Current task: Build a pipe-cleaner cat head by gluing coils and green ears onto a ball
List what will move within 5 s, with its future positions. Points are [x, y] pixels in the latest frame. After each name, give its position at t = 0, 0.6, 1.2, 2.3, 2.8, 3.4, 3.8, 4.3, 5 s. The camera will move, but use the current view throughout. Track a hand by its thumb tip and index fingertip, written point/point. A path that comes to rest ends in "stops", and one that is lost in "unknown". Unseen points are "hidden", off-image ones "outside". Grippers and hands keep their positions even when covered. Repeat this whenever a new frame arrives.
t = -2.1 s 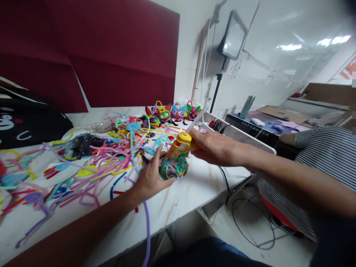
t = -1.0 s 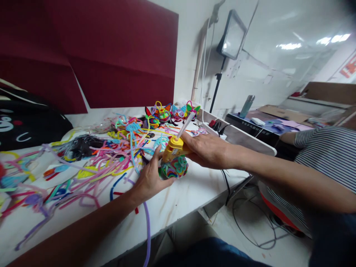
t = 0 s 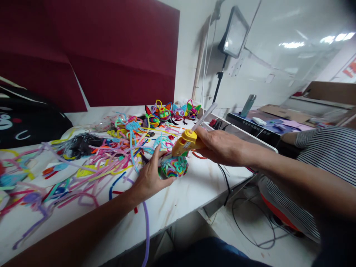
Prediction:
yellow hot glue gun: [185, 143] [176, 147] [183, 143] [204, 142] [199, 167] [205, 169] stops
left hand: [172, 177]/[160, 144] [172, 176]/[160, 143] [172, 177]/[160, 143] [172, 176]/[159, 144] [172, 177]/[159, 145] [171, 178]/[160, 145] [171, 177]/[160, 145] [149, 166]/[159, 149] [150, 173]/[149, 168]
right hand: [198, 150]/[192, 139] [191, 153]/[183, 145] [197, 151]/[190, 141] [211, 155]/[209, 144] [205, 175]/[208, 171] [185, 151]/[184, 153] [172, 174]/[189, 145] stops

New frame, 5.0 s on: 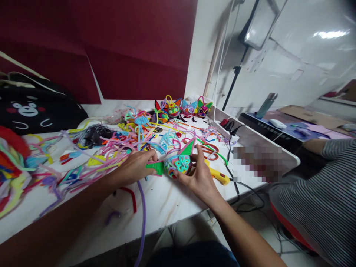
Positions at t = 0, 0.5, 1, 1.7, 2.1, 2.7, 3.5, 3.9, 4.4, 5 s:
green ear with pink trim: [156, 168] [160, 153] [162, 152] [163, 154] [164, 154] [163, 153] [163, 152] [163, 153] [162, 153] [167, 151]
left hand: [154, 169]/[154, 163] [157, 150]/[159, 147] [159, 150]/[164, 139] [165, 150]/[166, 150] [166, 151]/[168, 152] [166, 152]/[168, 149] [167, 152]/[162, 146] [167, 154]/[162, 146] [167, 153]/[163, 144] [170, 152]/[166, 140]
right hand: [175, 171]/[197, 143] [174, 172]/[196, 140] [174, 172]/[195, 141] [175, 172]/[195, 143] [175, 172]/[194, 142] [174, 172]/[194, 142] [174, 170]/[193, 142] [175, 172]/[194, 142] [174, 172]/[193, 141] [195, 149]/[190, 134]

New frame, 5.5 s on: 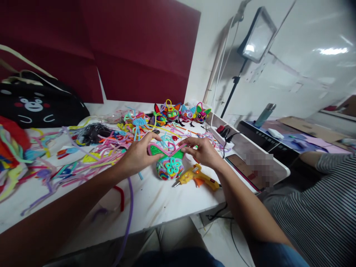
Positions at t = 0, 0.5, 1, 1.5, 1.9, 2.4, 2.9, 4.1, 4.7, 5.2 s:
yellow hot glue gun: [194, 174] [194, 174] [194, 174] [194, 174] [194, 174] [194, 174] [194, 174] [194, 174] [194, 174] [200, 170]
left hand: [162, 155]/[160, 142] [163, 156]/[160, 143] [162, 155]/[160, 140] [164, 155]/[164, 154] [167, 155]/[163, 156] [165, 157]/[163, 155] [165, 157]/[163, 153] [162, 156]/[159, 160] stops
right hand: [180, 150]/[179, 147] [181, 150]/[179, 148] [181, 150]/[179, 143] [178, 155]/[179, 141] [168, 154]/[166, 152] [169, 150]/[166, 152] [171, 149]/[169, 153] [196, 143]/[192, 141] [205, 182]/[206, 179] [215, 176]/[213, 176]

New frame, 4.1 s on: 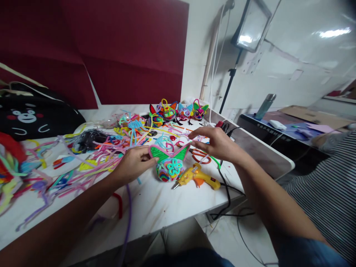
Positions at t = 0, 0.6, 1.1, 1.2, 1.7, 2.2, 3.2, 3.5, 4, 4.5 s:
yellow hot glue gun: [193, 174] [194, 174] [199, 170] [204, 164] [208, 128] [194, 131] [188, 134] stops
left hand: [158, 159]/[155, 163] [159, 157]/[154, 163] [157, 158]/[153, 164] [157, 158]/[151, 164] [157, 158]/[155, 163] [158, 158]/[159, 161] [158, 158]/[161, 160] stops
right hand: [192, 142]/[188, 141] [206, 182]/[207, 179] [215, 175]/[214, 175] [220, 171]/[218, 170] [214, 141]/[218, 133] [200, 144]/[199, 134] [196, 142]/[193, 139] stops

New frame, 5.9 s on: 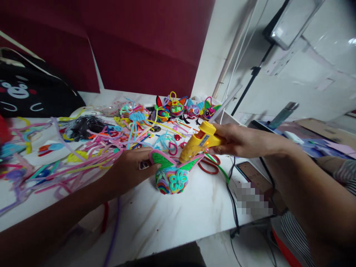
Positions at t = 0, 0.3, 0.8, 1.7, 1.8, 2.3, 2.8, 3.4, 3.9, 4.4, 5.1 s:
left hand: [159, 163]/[163, 165] [159, 164]/[164, 164] [158, 163]/[163, 164] [158, 164]/[162, 166] [158, 164]/[164, 165] [158, 164]/[164, 165] [159, 164]/[159, 169] [159, 164]/[158, 169] [158, 163]/[157, 171] [158, 164]/[160, 169] [159, 164]/[161, 169]

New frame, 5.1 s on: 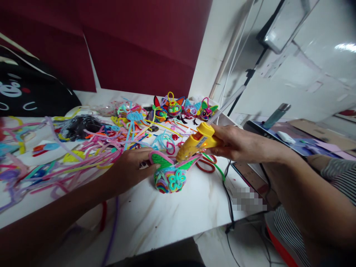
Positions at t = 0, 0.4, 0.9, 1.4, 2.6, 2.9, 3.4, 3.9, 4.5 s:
yellow hot glue gun: [198, 141] [199, 143] [224, 165] [207, 175] [200, 182] stops
left hand: [157, 163]/[159, 168] [159, 164]/[159, 169] [157, 163]/[157, 166] [157, 163]/[154, 169] [160, 163]/[161, 165] [161, 163]/[163, 165] [159, 163]/[159, 166] [160, 165]/[161, 167] [164, 166]/[162, 162]
right hand: [207, 151]/[208, 145] [209, 154]/[211, 148] [231, 181]/[231, 176] [213, 166]/[209, 159] [177, 166]/[174, 164] [178, 164]/[174, 165] [177, 163]/[174, 165] stops

